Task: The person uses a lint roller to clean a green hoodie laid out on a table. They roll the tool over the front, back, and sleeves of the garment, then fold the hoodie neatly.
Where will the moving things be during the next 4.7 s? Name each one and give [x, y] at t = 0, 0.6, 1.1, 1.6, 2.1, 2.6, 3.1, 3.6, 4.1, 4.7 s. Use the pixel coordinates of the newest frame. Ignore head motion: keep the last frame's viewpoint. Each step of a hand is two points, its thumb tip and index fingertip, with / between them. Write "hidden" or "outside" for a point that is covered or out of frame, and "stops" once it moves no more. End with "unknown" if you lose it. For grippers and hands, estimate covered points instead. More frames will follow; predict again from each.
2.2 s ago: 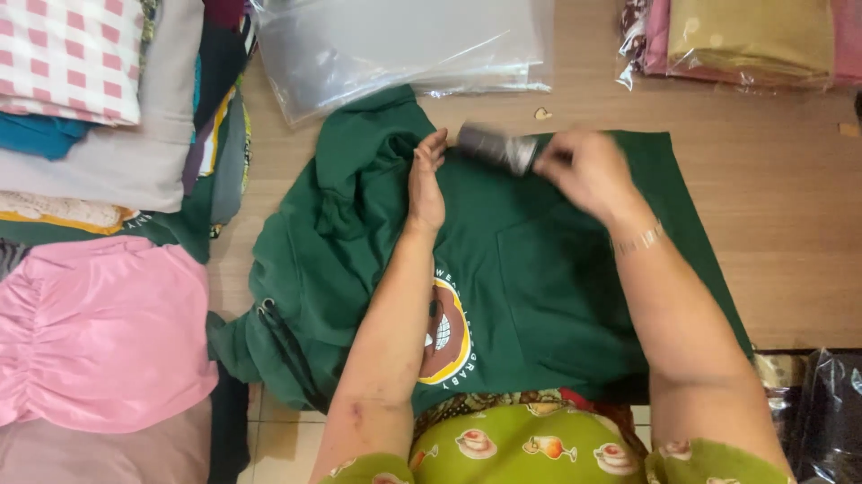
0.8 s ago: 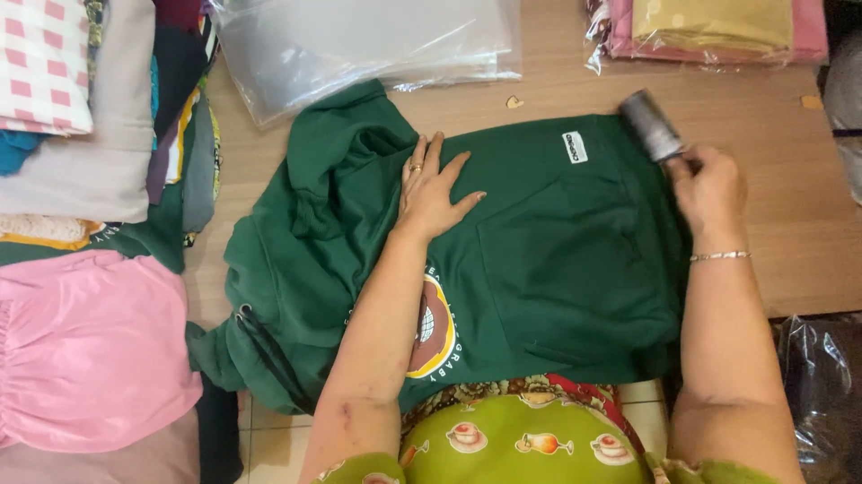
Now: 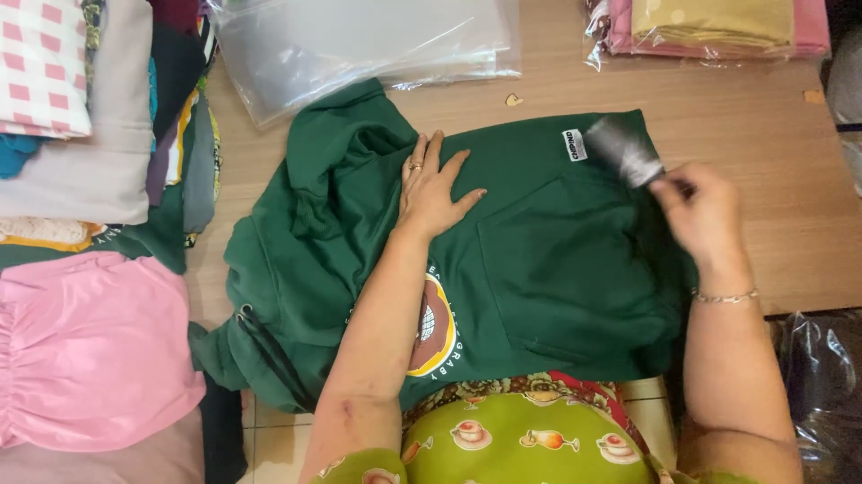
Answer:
green hoodie: [462, 255] [462, 255] [462, 255] [462, 255] [462, 255] [472, 257] [466, 276] [475, 285] [464, 273] [484, 274]
black lint roller: [642, 168] [652, 102] [582, 66] [580, 57] stops
left hand: [481, 190]/[467, 151] [483, 187]/[467, 151] [484, 190]/[467, 151] [483, 187]/[465, 149] [479, 187]/[461, 151] [471, 178]/[465, 154] [389, 163]/[357, 134] [410, 225]/[399, 213] [379, 239]/[332, 191] [358, 224]/[316, 194]
right hand: [656, 185]/[662, 182] [649, 136]/[654, 132] [596, 94]/[602, 76] [510, 142]/[502, 126] [544, 381]/[517, 367] [509, 179]/[506, 121] [574, 266]/[593, 256] [530, 252]/[537, 190] [633, 149]/[662, 124] [590, 296]/[603, 243]

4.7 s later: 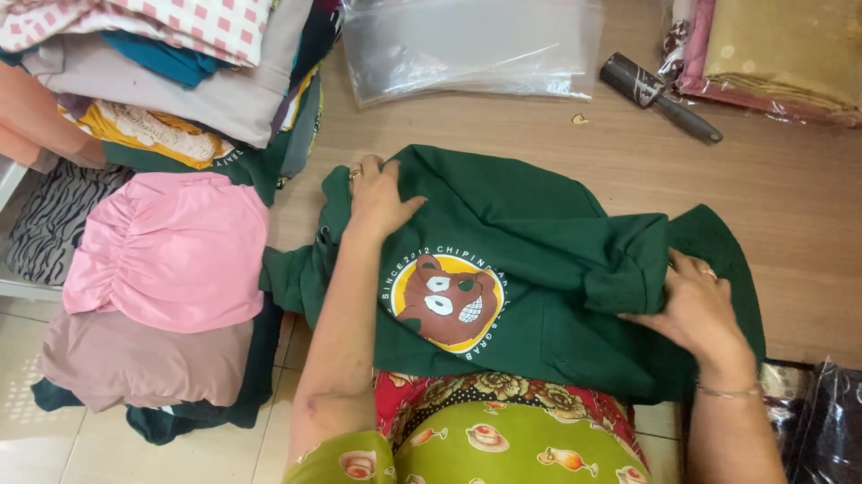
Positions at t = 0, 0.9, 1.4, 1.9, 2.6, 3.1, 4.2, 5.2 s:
green hoodie: [525, 276] [589, 268] [653, 51] [563, 175] [569, 184] [608, 191] [589, 173] [538, 186]
left hand: [425, 201]/[395, 169] [411, 271]/[418, 229] [369, 51]/[368, 8] [379, 220]/[366, 204] [490, 199]/[484, 196] [472, 173]/[481, 180] unknown
right hand: [626, 312]/[647, 266] [815, 284]/[811, 274] unknown

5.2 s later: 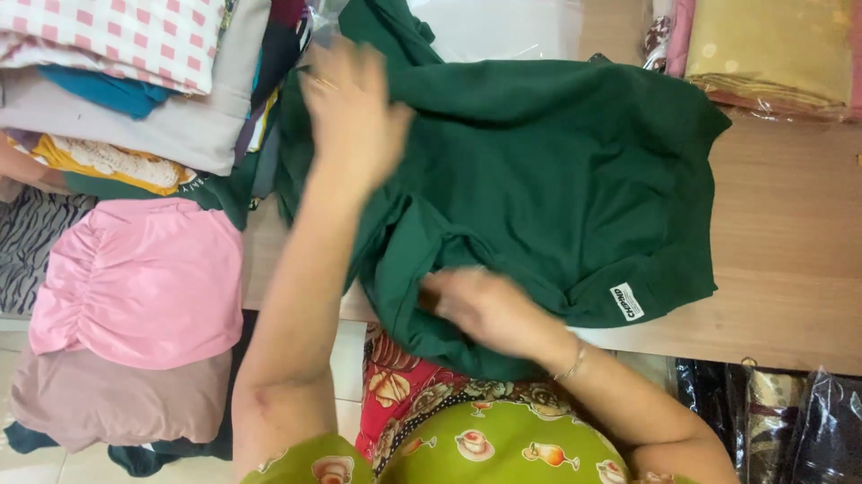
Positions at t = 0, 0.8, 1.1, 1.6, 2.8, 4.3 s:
green hoodie: [519, 195] [483, 215] [480, 227] [473, 220] [466, 235] [471, 206]
black lint roller: [599, 59] [599, 59] [599, 59] [599, 59] [580, 186] [696, 142]
left hand: [401, 111]/[363, 52] [408, 313]/[361, 295] [441, 241]/[420, 218] [484, 203]/[464, 164] [443, 122]/[457, 75] [452, 186]/[442, 160]
right hand: [448, 306]/[429, 282] [722, 217]/[724, 212] [716, 165]/[713, 204] [684, 144]/[709, 140] [592, 234]/[614, 203] [696, 181]/[702, 184]

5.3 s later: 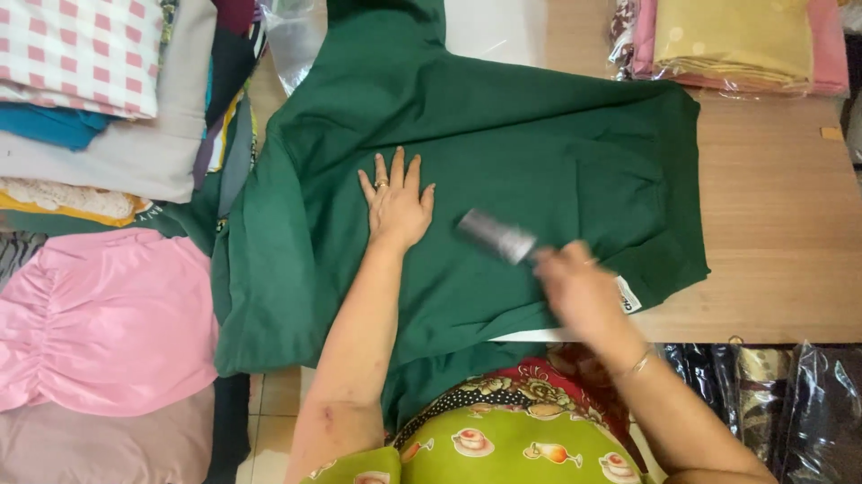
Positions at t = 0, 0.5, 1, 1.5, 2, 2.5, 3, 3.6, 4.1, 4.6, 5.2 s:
green hoodie: [451, 208] [451, 208] [451, 208] [451, 208] [451, 208] [451, 208] [451, 208] [460, 209] [519, 224] [555, 225] [523, 235]
black lint roller: [517, 247] [544, 234] [692, 177] [721, 201] [735, 225] [533, 296] [552, 245] [646, 211] [778, 202] [484, 279] [601, 149]
left hand: [428, 183]/[414, 155] [429, 183]/[414, 154] [429, 182]/[415, 154] [429, 183]/[415, 153] [428, 182]/[414, 152] [471, 209]/[448, 177] [469, 208]/[452, 175] [479, 238]/[456, 200] [522, 311]/[506, 265] [383, 239]/[334, 231] [268, 188]/[272, 168]
right hand: [550, 265]/[551, 254] [589, 261]/[580, 248] [668, 222]/[681, 216] [695, 243]/[695, 231] [703, 266]/[717, 269] [579, 302]/[579, 291] [592, 265]/[594, 258] [635, 229]/[697, 209] [771, 236]/[792, 235] [520, 280]/[515, 272] [611, 169]/[619, 158]

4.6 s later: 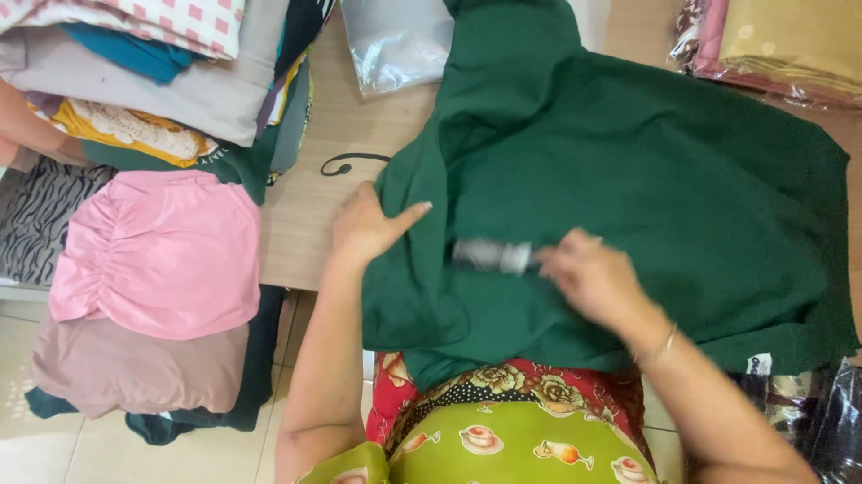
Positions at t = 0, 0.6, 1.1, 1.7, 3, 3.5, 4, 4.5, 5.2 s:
green hoodie: [593, 215] [559, 222] [555, 214] [552, 214] [561, 219] [563, 203] [552, 209] stops
black lint roller: [516, 257] [651, 143] [658, 134] [631, 139] [527, 171] [534, 162] [500, 214] [502, 97] [453, 143]
left hand: [423, 207]/[375, 197] [321, 148]/[326, 129] [319, 199]/[329, 184] [438, 221]/[424, 200] [464, 99]/[431, 98] [418, 47]/[441, 22] [424, 136]/[429, 137] [384, 118]/[399, 108] [368, 121]/[390, 106]
right hand: [551, 264]/[547, 257] [658, 166]/[668, 155] [664, 165]/[674, 156] [636, 170]/[644, 161] [543, 184]/[549, 177] [548, 180]/[552, 171] [521, 224]/[526, 219] [513, 115]/[524, 119] [470, 152]/[480, 160]

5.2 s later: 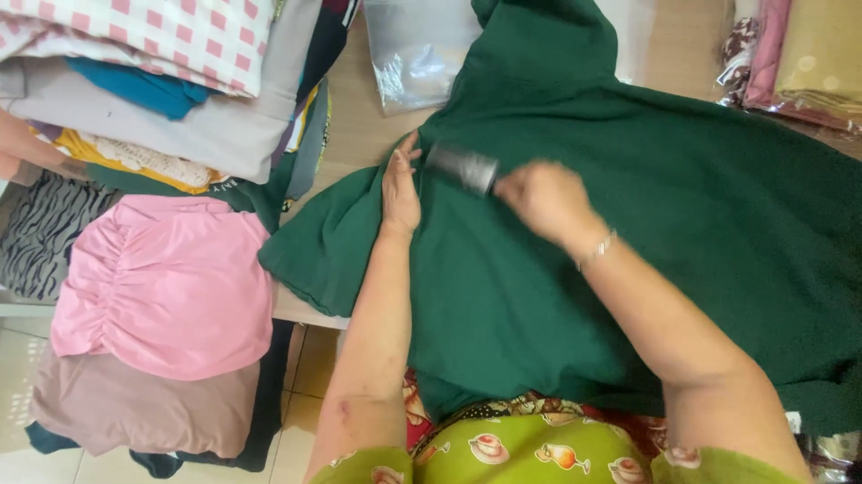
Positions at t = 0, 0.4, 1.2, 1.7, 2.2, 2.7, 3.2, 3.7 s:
black lint roller: [482, 175] [601, 170] [749, 178] outside [666, 276] [569, 343] [787, 255] [859, 207]
left hand: [393, 152]/[414, 132] [463, 174]/[446, 152] [464, 177]/[447, 146] [464, 177]/[447, 146] [464, 179]/[445, 149] [469, 190]/[459, 161] [523, 242]/[515, 203] [510, 229]/[499, 200]
right hand: [500, 187]/[509, 192] [596, 203]/[613, 208] [750, 214]/[758, 226] [861, 251]/outside [683, 307]/[692, 311] [610, 353]/[615, 346] [771, 304]/[782, 308] [838, 238]/[842, 238]

